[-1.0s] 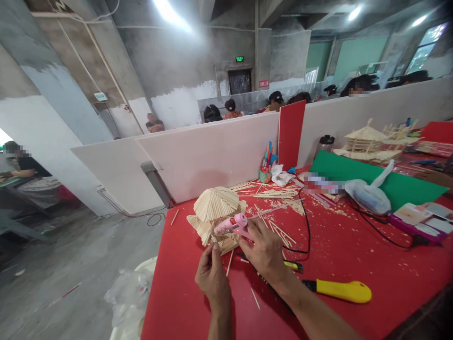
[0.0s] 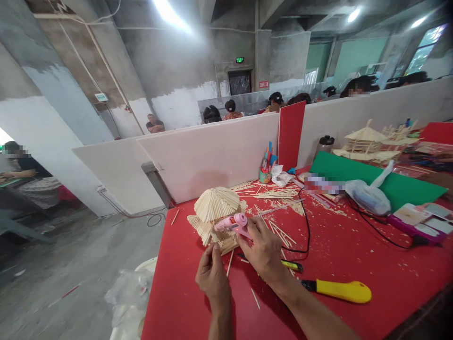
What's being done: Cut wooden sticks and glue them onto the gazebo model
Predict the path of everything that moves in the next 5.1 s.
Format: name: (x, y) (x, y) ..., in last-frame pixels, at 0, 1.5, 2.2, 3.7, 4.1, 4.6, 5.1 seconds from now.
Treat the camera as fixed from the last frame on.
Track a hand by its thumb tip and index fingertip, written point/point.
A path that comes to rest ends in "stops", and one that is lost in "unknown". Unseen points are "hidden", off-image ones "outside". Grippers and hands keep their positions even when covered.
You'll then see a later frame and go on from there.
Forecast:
pink hot glue gun: (235, 222) (235, 225) (232, 226) (292, 223) (280, 228) stops
short wooden stick: (214, 239) (215, 239) (214, 240) (217, 243) (216, 246) (206, 256) (223, 247)
left hand: (217, 246)/(215, 244) (217, 246)/(217, 244) (216, 248)/(216, 245) (222, 247)/(221, 246) (218, 250)/(217, 247) (211, 252)/(202, 245) (224, 249)/(218, 243)
right hand: (243, 230)/(241, 221) (243, 230)/(241, 222) (241, 232)/(238, 224) (298, 231)/(300, 226) (283, 232)/(287, 228) (234, 255)/(228, 257) (235, 255)/(227, 249)

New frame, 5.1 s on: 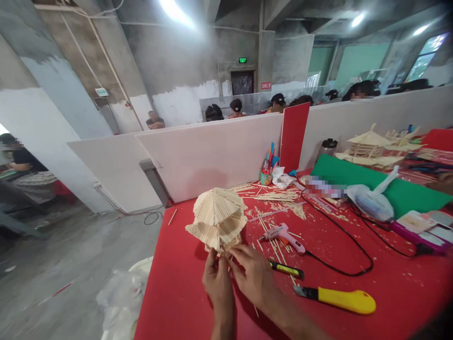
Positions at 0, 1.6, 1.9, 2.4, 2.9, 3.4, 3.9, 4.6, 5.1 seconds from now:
left hand: (223, 252)/(217, 246) (245, 251)/(239, 251) (242, 251)/(237, 252) unknown
right hand: (234, 259)/(227, 252) (273, 221)/(274, 226) (282, 199)/(283, 198) (280, 200)/(281, 195) unknown

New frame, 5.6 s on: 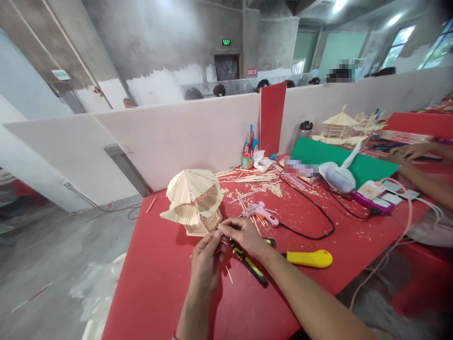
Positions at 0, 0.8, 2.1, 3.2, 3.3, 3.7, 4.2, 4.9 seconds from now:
thin wooden stick: (210, 230) (208, 220) (204, 220) (203, 221) (205, 223) (207, 227) stops
left hand: (223, 231)/(223, 234) (214, 231)/(210, 220) (212, 235)/(205, 222) unknown
right hand: (219, 228)/(218, 233) (218, 217)/(213, 217) (209, 218)/(202, 215) (212, 221)/(206, 220) (215, 226)/(209, 226) (235, 235)/(230, 236) (292, 259)/(286, 249) (249, 273)/(249, 238)

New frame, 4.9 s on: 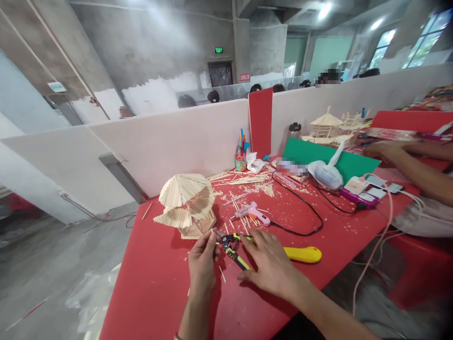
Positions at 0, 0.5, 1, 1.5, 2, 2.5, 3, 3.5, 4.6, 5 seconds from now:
black and yellow cutting pliers: (236, 247) (228, 251) (251, 250) (228, 247) (225, 248) (224, 260) (224, 272) (231, 274) (238, 264) (237, 266)
thin wooden stick: (202, 230) (195, 230) (196, 232) (196, 229) (195, 229) (199, 233) (202, 240) (205, 244) (224, 233) (224, 234)
left hand: (217, 233)/(215, 230) (210, 234)/(210, 232) (214, 234)/(213, 230) (214, 238)/(213, 234) (211, 243)/(214, 242) (209, 255)/(215, 251) (209, 265)/(213, 259) (213, 268)/(217, 260) (228, 250)/(231, 241) (227, 250)/(231, 242)
right hand: (242, 273)/(242, 239) (244, 266)/(241, 250) (260, 257)/(238, 261) (242, 270)/(236, 232) (234, 266)/(233, 236) (234, 284)/(228, 252) (230, 299)/(220, 268) (234, 297)/(224, 262) (227, 280)/(225, 271) (224, 287)/(223, 270)

